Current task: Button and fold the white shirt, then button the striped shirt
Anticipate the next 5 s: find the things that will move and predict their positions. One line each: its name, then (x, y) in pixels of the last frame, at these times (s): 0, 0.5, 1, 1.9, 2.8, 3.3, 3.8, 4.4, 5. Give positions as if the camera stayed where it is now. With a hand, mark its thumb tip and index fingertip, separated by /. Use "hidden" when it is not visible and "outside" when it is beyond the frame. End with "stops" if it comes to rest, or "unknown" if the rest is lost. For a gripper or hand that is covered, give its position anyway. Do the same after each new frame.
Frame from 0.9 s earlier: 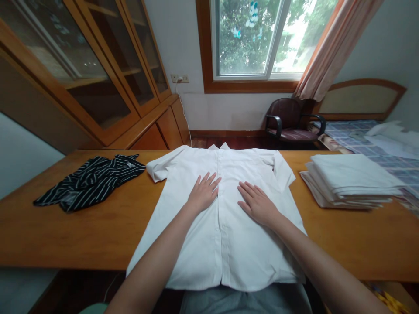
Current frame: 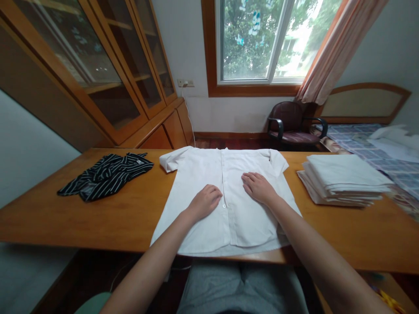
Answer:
white button-up shirt: (224, 194) (225, 192) (225, 193) (224, 190) (224, 184) stops
left hand: (219, 198)/(223, 198) (217, 201)/(222, 195) (222, 208)/(223, 207) (221, 205)/(223, 202) (222, 197)/(223, 198) (220, 197)/(220, 196) (216, 197)/(219, 196) (220, 197)/(222, 198) (223, 197)/(223, 200)
right hand: (245, 185)/(241, 178) (234, 240)/(232, 228) (238, 242)/(239, 239) (229, 203)/(225, 202) (226, 203)/(232, 201) (226, 206)/(223, 199) (226, 206)/(224, 201) (225, 205)/(231, 203) (234, 199)/(233, 200)

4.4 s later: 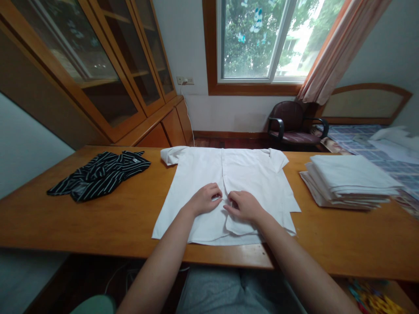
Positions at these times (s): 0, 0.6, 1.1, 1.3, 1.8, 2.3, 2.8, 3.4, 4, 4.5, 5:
right hand: (225, 207)/(231, 205) (234, 200)/(233, 202) (234, 197)/(232, 199) (234, 197)/(232, 199) (232, 198)/(228, 198) (231, 197)/(233, 206) (231, 197)/(229, 197) (229, 196)/(228, 198) (228, 196)/(228, 197) stops

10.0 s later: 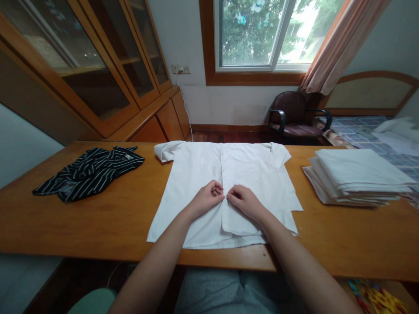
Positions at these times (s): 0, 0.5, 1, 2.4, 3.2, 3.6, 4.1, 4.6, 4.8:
white button-up shirt: (223, 183) (223, 183) (223, 183) (223, 184) (215, 179) stops
left hand: (224, 197)/(222, 191) (224, 197)/(222, 191) (223, 197)/(221, 191) (215, 193)/(219, 184) unknown
right hand: (229, 196)/(229, 199) (229, 196)/(229, 200) (229, 196)/(229, 199) (248, 194)/(243, 190) (262, 191)/(258, 190) (257, 223)/(255, 214) (268, 210)/(266, 206) (274, 214)/(268, 212) (282, 215)/(277, 212)

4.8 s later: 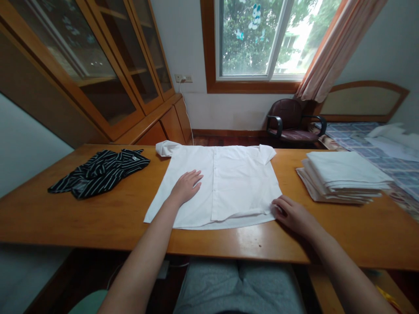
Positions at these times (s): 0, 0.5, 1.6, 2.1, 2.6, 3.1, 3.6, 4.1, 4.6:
white button-up shirt: (214, 178) (214, 178) (214, 179) (214, 182) (215, 182) (215, 184) (218, 196) (219, 209) (219, 207)
right hand: (276, 210)/(272, 208) (268, 216)/(267, 209) (242, 206)/(236, 192) (245, 218)/(238, 201) (233, 186)/(233, 176) (227, 191)/(227, 180) (232, 204)/(230, 190) (236, 225)/(231, 206) (235, 198)/(233, 186)

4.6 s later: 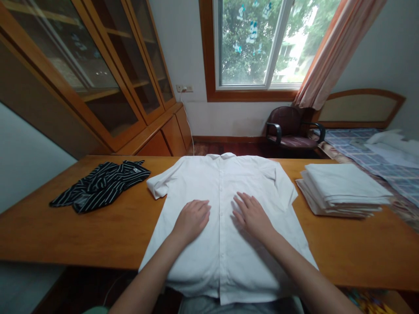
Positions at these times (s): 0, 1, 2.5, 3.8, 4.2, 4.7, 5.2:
left hand: (208, 213)/(212, 209) (212, 202)/(212, 192) (204, 175)/(202, 167) (202, 173)/(200, 165) (198, 173)/(202, 172) (214, 193)/(218, 187) (214, 193)/(218, 186)
right hand: (235, 212)/(233, 199) (238, 212)/(238, 198) (267, 177)/(266, 173) (281, 197)/(292, 189) (285, 197)/(285, 189) (294, 206)/(296, 196) (300, 162)/(310, 154)

